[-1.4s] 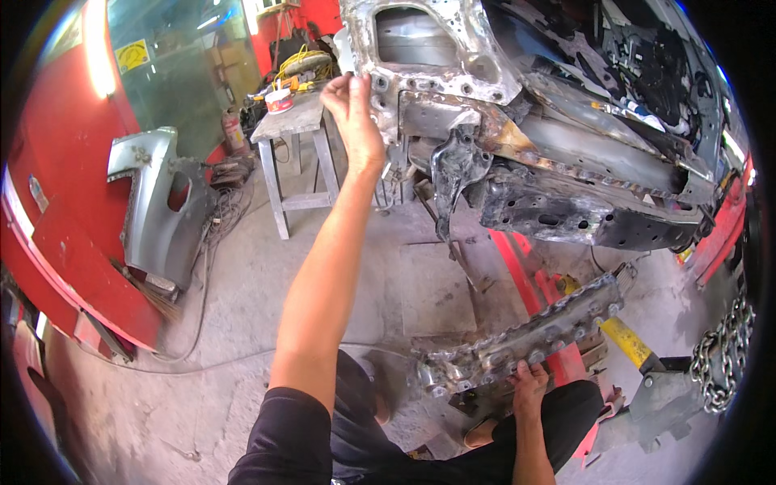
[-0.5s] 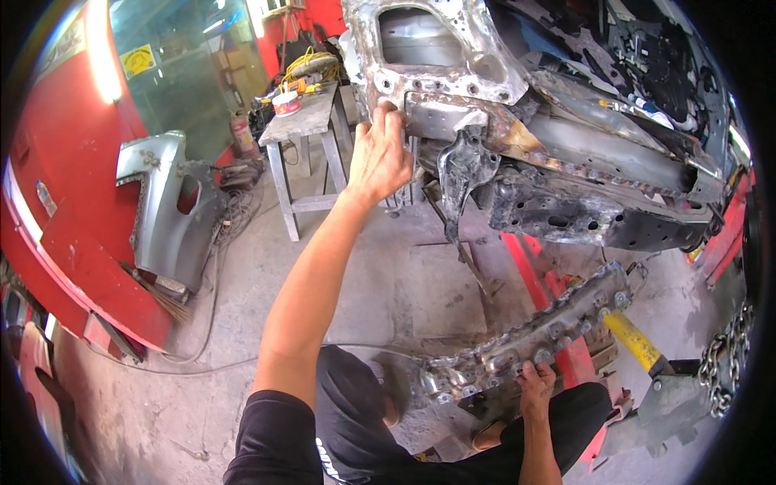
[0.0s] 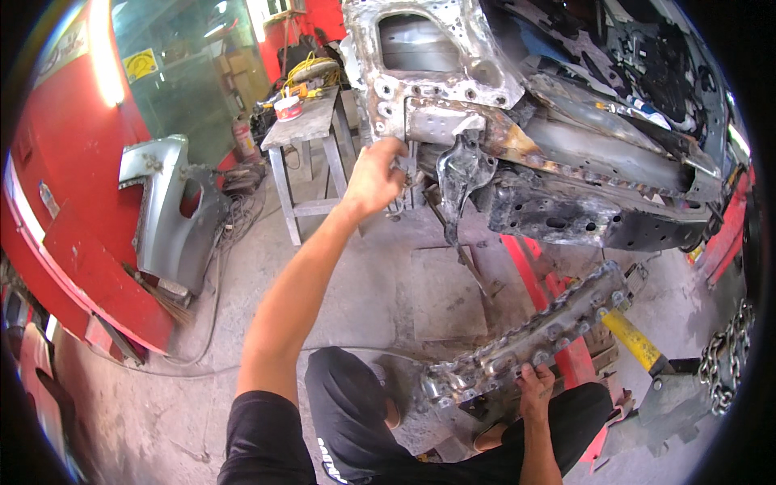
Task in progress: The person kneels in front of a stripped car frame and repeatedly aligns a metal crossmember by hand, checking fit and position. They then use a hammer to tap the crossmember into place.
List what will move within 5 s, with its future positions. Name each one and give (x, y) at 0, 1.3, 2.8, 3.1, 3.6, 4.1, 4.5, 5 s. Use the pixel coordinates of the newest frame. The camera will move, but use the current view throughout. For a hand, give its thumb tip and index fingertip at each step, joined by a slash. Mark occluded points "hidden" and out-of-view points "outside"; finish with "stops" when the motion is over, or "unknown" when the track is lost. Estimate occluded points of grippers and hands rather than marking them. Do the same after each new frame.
perforated metal crossmember panel: (533, 339) (539, 336) (627, 176) (627, 172) (624, 172) (621, 165) stops
left hand: (398, 169)/(402, 153) (377, 147)/(371, 131) (554, 193)/(585, 151) (550, 185)/(580, 148) (554, 181)/(581, 148) (551, 181)/(580, 152) (553, 183)/(585, 153) (553, 181)/(587, 152)
right hand: (527, 363)/(529, 372) (529, 366)/(525, 368) (617, 186)/(604, 210) (625, 203)/(636, 202) (634, 187)/(658, 183) stops

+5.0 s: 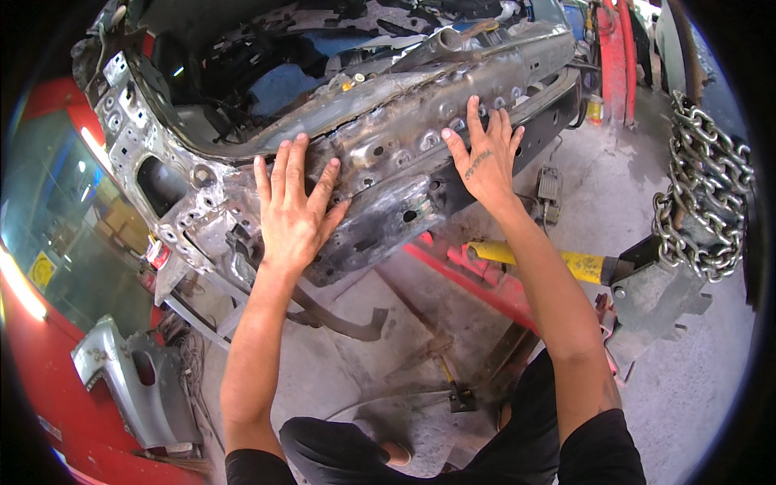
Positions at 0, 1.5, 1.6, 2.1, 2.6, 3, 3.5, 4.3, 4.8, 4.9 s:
left hand: (338, 205)/(340, 158) (330, 203)/(330, 163) (330, 204)/(329, 164) (319, 208)/(323, 165) stops

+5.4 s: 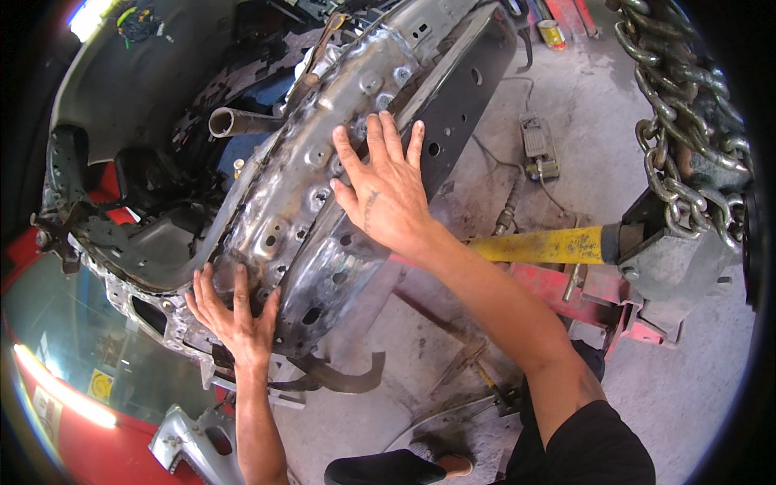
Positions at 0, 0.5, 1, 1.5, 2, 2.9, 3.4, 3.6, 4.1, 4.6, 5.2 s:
right hand: (337, 182)/(343, 129) (335, 182)/(339, 130) (334, 183)/(341, 128) (334, 188)/(336, 130) (330, 186)/(329, 129) stops

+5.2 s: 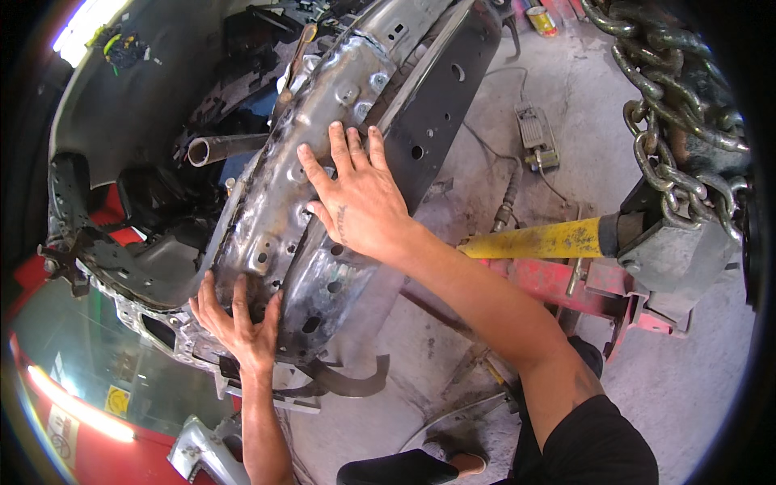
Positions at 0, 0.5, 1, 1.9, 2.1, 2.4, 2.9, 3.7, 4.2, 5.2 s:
perforated metal crossmember panel: (285, 201) (284, 201) (280, 205) (261, 263) (264, 258) (270, 253) (274, 239) (267, 255) (284, 238) (269, 248)
left hand: (273, 297)/(240, 275) (272, 296)/(242, 278) (273, 299)/(240, 281) (220, 342)/(190, 333) (216, 338)/(200, 332) stops
right hand: (314, 201)/(307, 147) (313, 200)/(306, 147) (311, 202)/(305, 146) (333, 183)/(315, 137) (331, 184)/(313, 137) (328, 189)/(312, 139) (325, 192)/(311, 141) (329, 187)/(315, 136) unknown

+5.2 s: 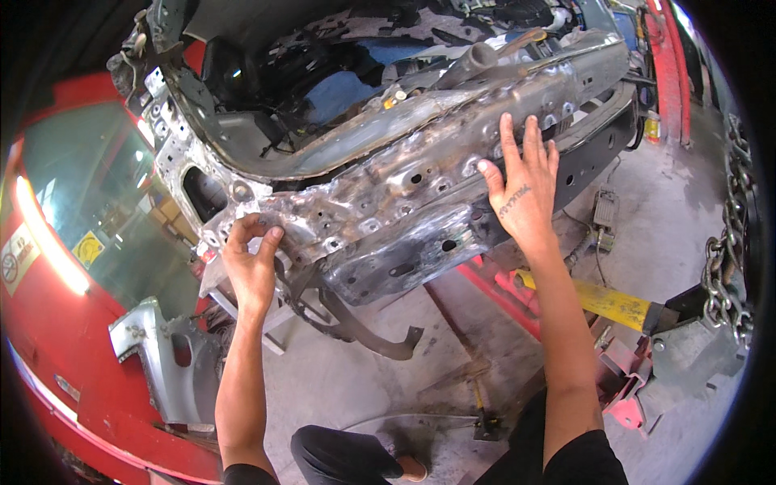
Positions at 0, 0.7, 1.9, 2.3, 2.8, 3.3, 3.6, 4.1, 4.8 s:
perforated metal crossmember panel: (407, 176) (409, 174) (465, 225) (503, 290) (510, 380) (473, 398) (451, 407) (384, 412) (333, 366)
left hand: (276, 231)/(258, 218) (278, 233)/(259, 219) (316, 302)/(294, 296) outside outside outside outside outside/(270, 473) (248, 425)/(245, 406)
right hand: (486, 162)/(507, 115) (486, 161)/(507, 115) (524, 192)/(556, 160) (576, 245)/(544, 196) (642, 262)/(524, 222) (628, 272)/(518, 237) (624, 268)/(509, 249) (549, 288)/(465, 270) (421, 323)/(450, 253)

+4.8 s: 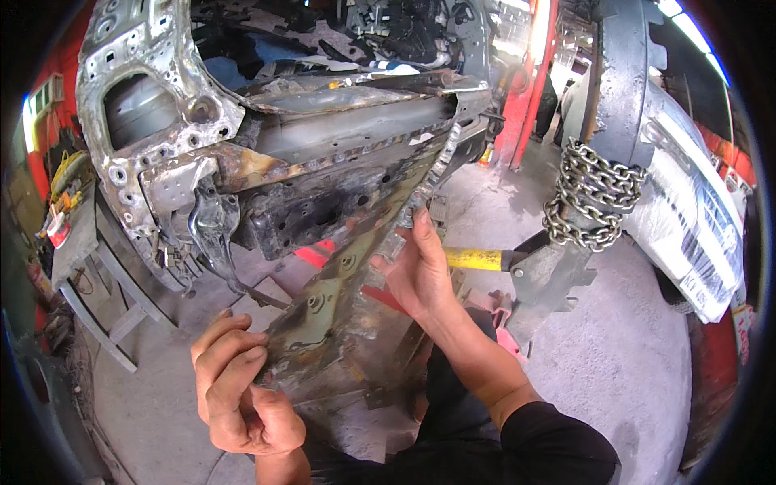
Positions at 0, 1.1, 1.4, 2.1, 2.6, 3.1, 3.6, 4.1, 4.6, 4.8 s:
perforated metal crossmember panel: (364, 255) (369, 212) (369, 207) (365, 205) (365, 190) (352, 153) (338, 147) (345, 148) (347, 142) (345, 139)
left hand: (268, 376)/(254, 349) (286, 302)/(261, 277) (279, 299)/(259, 277) (277, 288)/(249, 259) (268, 286)/(243, 260) (245, 272)/(205, 258) (239, 259)/(216, 250) (251, 213)/(233, 182) (239, 151)/(231, 159) (237, 148)/(228, 156)
right hand: (425, 210)/(399, 189) (397, 192)/(413, 183) (387, 193)/(411, 184) (393, 177)/(408, 172) (402, 159)/(416, 154) (384, 126)/(414, 138) (359, 117)/(403, 132) (372, 117)/(412, 133) (360, 118)/(408, 131) (360, 142)/(401, 129)

